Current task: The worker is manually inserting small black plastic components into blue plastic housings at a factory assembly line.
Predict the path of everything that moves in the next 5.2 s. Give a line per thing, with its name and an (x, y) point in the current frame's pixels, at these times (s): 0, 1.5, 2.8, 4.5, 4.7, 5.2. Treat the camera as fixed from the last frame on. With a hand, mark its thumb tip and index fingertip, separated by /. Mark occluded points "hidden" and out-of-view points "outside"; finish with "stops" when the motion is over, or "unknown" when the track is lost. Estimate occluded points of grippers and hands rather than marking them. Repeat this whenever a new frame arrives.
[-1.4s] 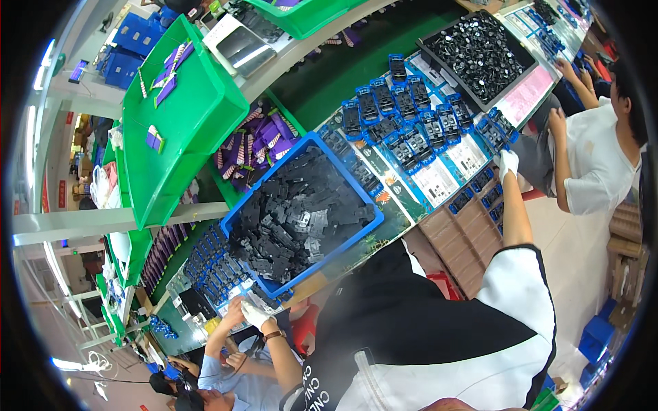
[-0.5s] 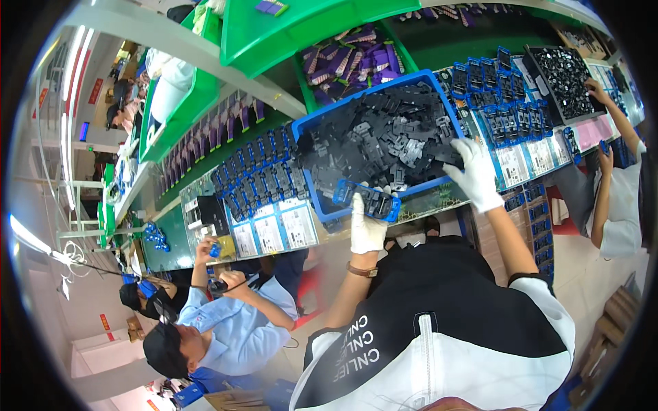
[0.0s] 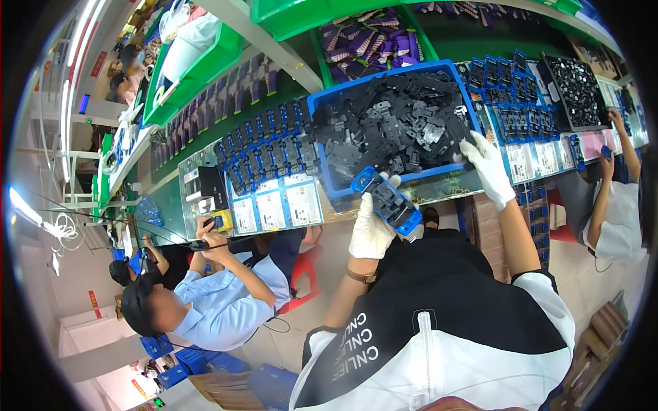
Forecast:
blue toy car housing: (387, 201) (375, 173) (390, 199) (313, 202) (307, 195) (300, 199)
black plastic chassis plate: (460, 132) (379, 172) (391, 200) (313, 202) (307, 195) (300, 199)
left hand: (364, 195)/(382, 176) (320, 179)/(360, 142) (374, 194)/(376, 180) (316, 201)/(307, 191) (303, 193)/(297, 188) (288, 198)/(285, 196)
right hand: (466, 146)/(462, 135) (396, 203)/(393, 164) (413, 227)/(415, 189) (444, 202)/(443, 191) (462, 207)/(462, 198) (511, 191)/(507, 196)

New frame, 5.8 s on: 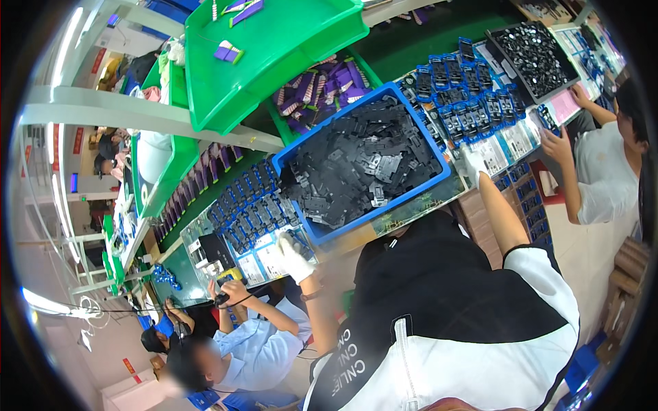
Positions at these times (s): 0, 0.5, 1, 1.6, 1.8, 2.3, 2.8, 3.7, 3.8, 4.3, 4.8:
blue toy car housing: hidden (479, 127) (350, 215) (363, 251) (371, 250) (351, 236) (343, 229) (342, 240) (342, 241) (352, 242) (329, 228)
black plastic chassis plate: hidden hidden hidden (404, 180) (398, 188) (373, 198) (349, 197) (338, 243) (341, 240) (352, 243) (329, 229)
left hand: (286, 238)/(285, 232) (340, 208)/(349, 196) (334, 212)/(347, 199) (336, 248)/(354, 229) (343, 246)/(364, 223) (319, 233)/(344, 207) (301, 229)/(332, 202) (343, 236)/(339, 221) (342, 236)/(338, 222) (340, 237)/(340, 221) (318, 225)/(317, 208)
right hand: (457, 147)/(458, 154) (468, 141)/(469, 153) (396, 196)/(408, 202) (414, 166)/(415, 175) (413, 181)/(412, 188) (387, 200)/(395, 203) (380, 202)/(359, 183) (361, 253)/(348, 237) (361, 253)/(348, 237) (373, 254)/(374, 225) (357, 231)/(353, 209)

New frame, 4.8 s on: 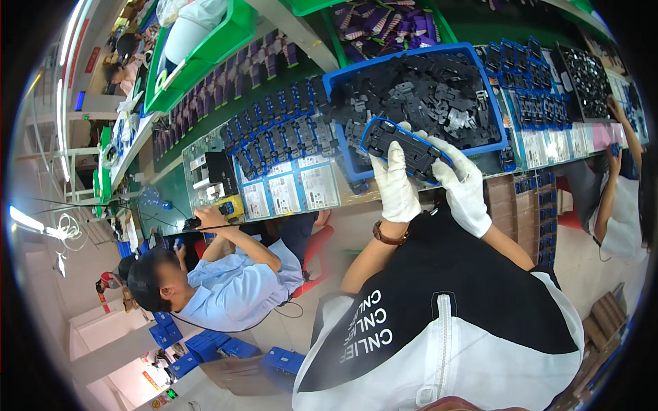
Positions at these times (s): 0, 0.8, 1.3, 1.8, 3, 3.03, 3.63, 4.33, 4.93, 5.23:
blue toy car housing: (406, 151) (334, 178) (326, 177) stops
blue toy car housing: (507, 156) (507, 156) (507, 156) (520, 160) (406, 163) (406, 163) (407, 158) (448, 202) (449, 200) (438, 174)
black plastic chassis plate: (406, 152) (334, 178) (326, 177) stops
black plastic chassis plate: hidden hidden hidden hidden hidden hidden hidden (460, 160) (458, 166) (447, 144)
left hand: (393, 145)/(388, 127) (330, 178)/(320, 175) (317, 183)/(311, 182) (354, 183)/(346, 177) (388, 152)/(399, 135) (388, 152)/(398, 133) (379, 143)/(396, 118) (425, 180)/(443, 169) (420, 178)/(438, 158) (399, 153)/(428, 137)
right hand: (436, 164)/(429, 140) (487, 149)/(484, 142) (521, 169)/(519, 174) (522, 177)/(518, 183) (467, 91)/(467, 91) (470, 87)/(468, 88) (466, 106)/(456, 101) (488, 143)/(489, 126) (461, 181)/(459, 151) (452, 160)/(452, 133)

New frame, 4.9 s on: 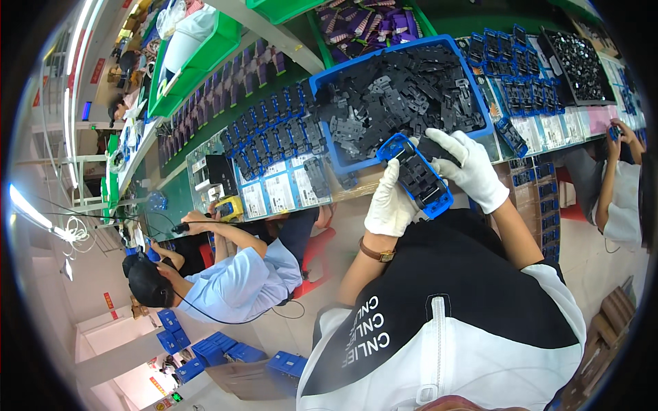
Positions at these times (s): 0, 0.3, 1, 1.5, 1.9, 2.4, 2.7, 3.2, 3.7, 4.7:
blue toy car housing: (414, 176) (403, 154) (378, 126) (365, 131) (385, 153) (392, 179) (378, 182) (322, 184) (318, 178) (315, 176)
blue toy car housing: (511, 137) (511, 137) (511, 137) (511, 137) (511, 137) (511, 137) (511, 137) (511, 137) (508, 135) (418, 164)
black plastic chassis plate: (434, 150) (418, 127) (373, 121) (365, 132) (385, 154) (392, 179) (378, 182) (322, 184) (318, 178) (315, 176)
left hand: (389, 160)/(411, 142) (366, 137)/(398, 122) (331, 130)/(368, 101) (350, 120)/(352, 109) (367, 143)/(375, 132) (372, 168)/(381, 159) (358, 172)/(356, 162) (316, 175)/(311, 172) (311, 173)/(304, 172) (409, 159)/(414, 149)
right hand: (437, 164)/(434, 135) (426, 143)/(419, 114) (392, 145)/(383, 111) (405, 142)/(407, 109) (408, 176)/(411, 144) (414, 198)/(416, 169) (402, 194)/(398, 170) (452, 144)/(446, 137) (504, 151)/(527, 125) (426, 182)/(431, 150)

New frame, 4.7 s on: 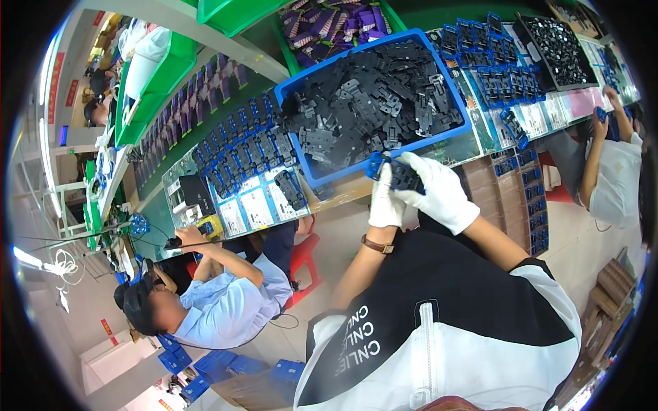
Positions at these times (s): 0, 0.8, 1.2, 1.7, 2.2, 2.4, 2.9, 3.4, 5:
blue toy car housing: (394, 173) (361, 150) (349, 128) (343, 130) (353, 157) (365, 176) (378, 198) (376, 171) (294, 207)
black plastic chassis plate: hidden hidden (425, 92) (371, 99) (352, 159) (362, 179) (376, 204) (375, 175) (293, 207)
left hand: (385, 167)/(389, 155) (330, 144)/(351, 127) (317, 128)/(337, 107) (298, 138)/(332, 112) (319, 168)/(351, 135) (338, 188)/(366, 153) (371, 184)/(374, 165) (362, 163)/(358, 148) (291, 204)/(284, 200)
right hand: (404, 191)/(407, 157) (441, 85)/(440, 79) (432, 83)/(418, 78) (401, 100)/(389, 81) (387, 171)/(367, 133) (385, 188)/(372, 153) (406, 209)/(400, 174) (404, 180)/(399, 156) (441, 160)/(438, 151)

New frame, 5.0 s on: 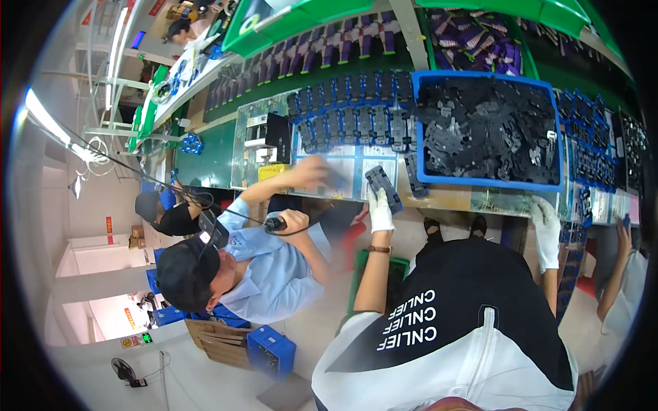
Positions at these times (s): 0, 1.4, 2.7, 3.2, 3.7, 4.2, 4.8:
blue toy car housing: (383, 190) (399, 169) (399, 176) stops
blue toy car housing: (584, 206) (581, 201) (507, 176) (520, 213) (526, 200) (515, 152) (509, 145)
black plastic chassis plate: (383, 190) (399, 169) (399, 176) stops
black plastic chassis plate: hidden hidden (546, 144) (544, 169) (531, 177) (531, 142) (498, 143)
left hand: (381, 187)/(371, 180) (387, 159)/(383, 157) (469, 152)/(501, 150) (485, 182)/(515, 175) (487, 168)/(516, 162) (464, 132)/(498, 121) (498, 137)/(485, 114)
right hand: (534, 207)/(534, 199) (582, 215)/(578, 221) (558, 148)/(561, 145) (564, 194)/(565, 191) (532, 194)/(542, 171) (540, 178)/(558, 150) (513, 181)/(530, 143)

